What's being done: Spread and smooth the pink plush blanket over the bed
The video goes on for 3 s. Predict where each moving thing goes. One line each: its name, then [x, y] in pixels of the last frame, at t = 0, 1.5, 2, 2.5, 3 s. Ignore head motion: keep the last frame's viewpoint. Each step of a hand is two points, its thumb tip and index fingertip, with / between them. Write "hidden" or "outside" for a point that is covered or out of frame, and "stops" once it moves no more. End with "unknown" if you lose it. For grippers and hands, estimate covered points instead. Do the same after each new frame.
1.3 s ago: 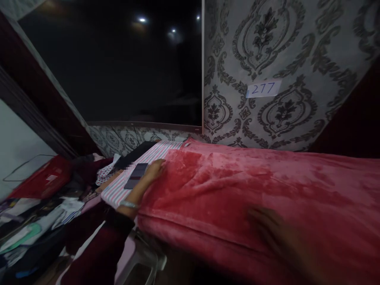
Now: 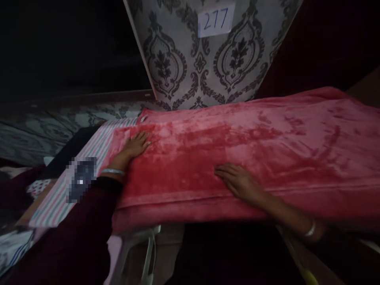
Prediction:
pink plush blanket: [255, 158] [231, 162] [243, 159] [239, 147] [245, 144]
left hand: [149, 143]/[150, 136] [183, 188]/[190, 174] [221, 177]/[220, 164] [240, 166]/[239, 151] [238, 163]/[236, 149]
right hand: [224, 178]/[212, 174] [284, 176]/[270, 160] [310, 165]/[299, 152] [303, 156]/[304, 143] [365, 146]/[369, 135]

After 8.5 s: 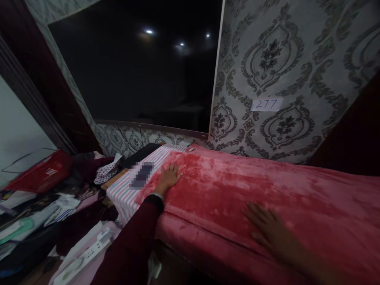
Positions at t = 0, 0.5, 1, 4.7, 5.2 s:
pink plush blanket: [285, 210] [277, 202] [268, 196] hidden [294, 207]
left hand: [182, 173]/[179, 165] [177, 155]/[177, 153] [174, 150]/[172, 151] unknown
right hand: [253, 228]/[244, 209] [261, 195]/[255, 186] [258, 180]/[255, 172] unknown

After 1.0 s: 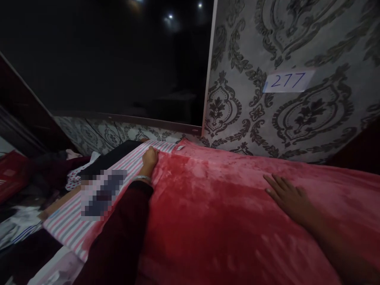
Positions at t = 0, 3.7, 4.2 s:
pink plush blanket: [285, 218] hidden [332, 242]

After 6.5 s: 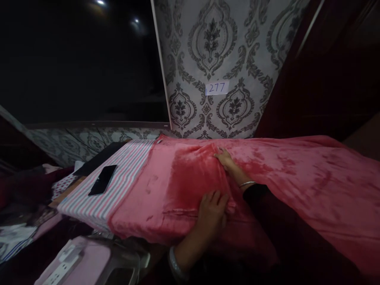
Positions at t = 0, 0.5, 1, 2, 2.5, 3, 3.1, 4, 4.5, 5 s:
pink plush blanket: [258, 186] [256, 183] [246, 178] [242, 179] [245, 177] [255, 187] [257, 189] [260, 193] [261, 194] [254, 188]
left hand: [222, 212]/[228, 195] [201, 176]/[208, 171] [183, 148]/[183, 145] [181, 148]/[179, 143] [181, 147]/[179, 142] [180, 165]/[174, 158] [181, 179]/[173, 167] [179, 194]/[169, 179] [175, 206]/[180, 198] [170, 210]/[175, 198]
right hand: [213, 153]/[217, 145] [218, 155]/[221, 147] [216, 152]/[214, 142] [216, 156]/[215, 147] [216, 155]/[216, 145] [224, 173]/[227, 158] [227, 188]/[229, 169] [229, 192]/[226, 177] [231, 195]/[227, 177] [228, 185]/[223, 176]

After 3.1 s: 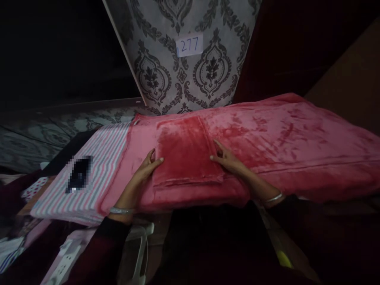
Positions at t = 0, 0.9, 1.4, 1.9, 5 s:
left hand: [165, 157]/[154, 147] [164, 171]/[153, 159] [163, 183]/[166, 174] [158, 187]/[161, 175] [174, 185]/[178, 169]
right hand: [210, 156]/[209, 138] [212, 159]/[208, 147] [213, 161]/[208, 146] [210, 153]/[205, 146] [193, 131]/[194, 122]

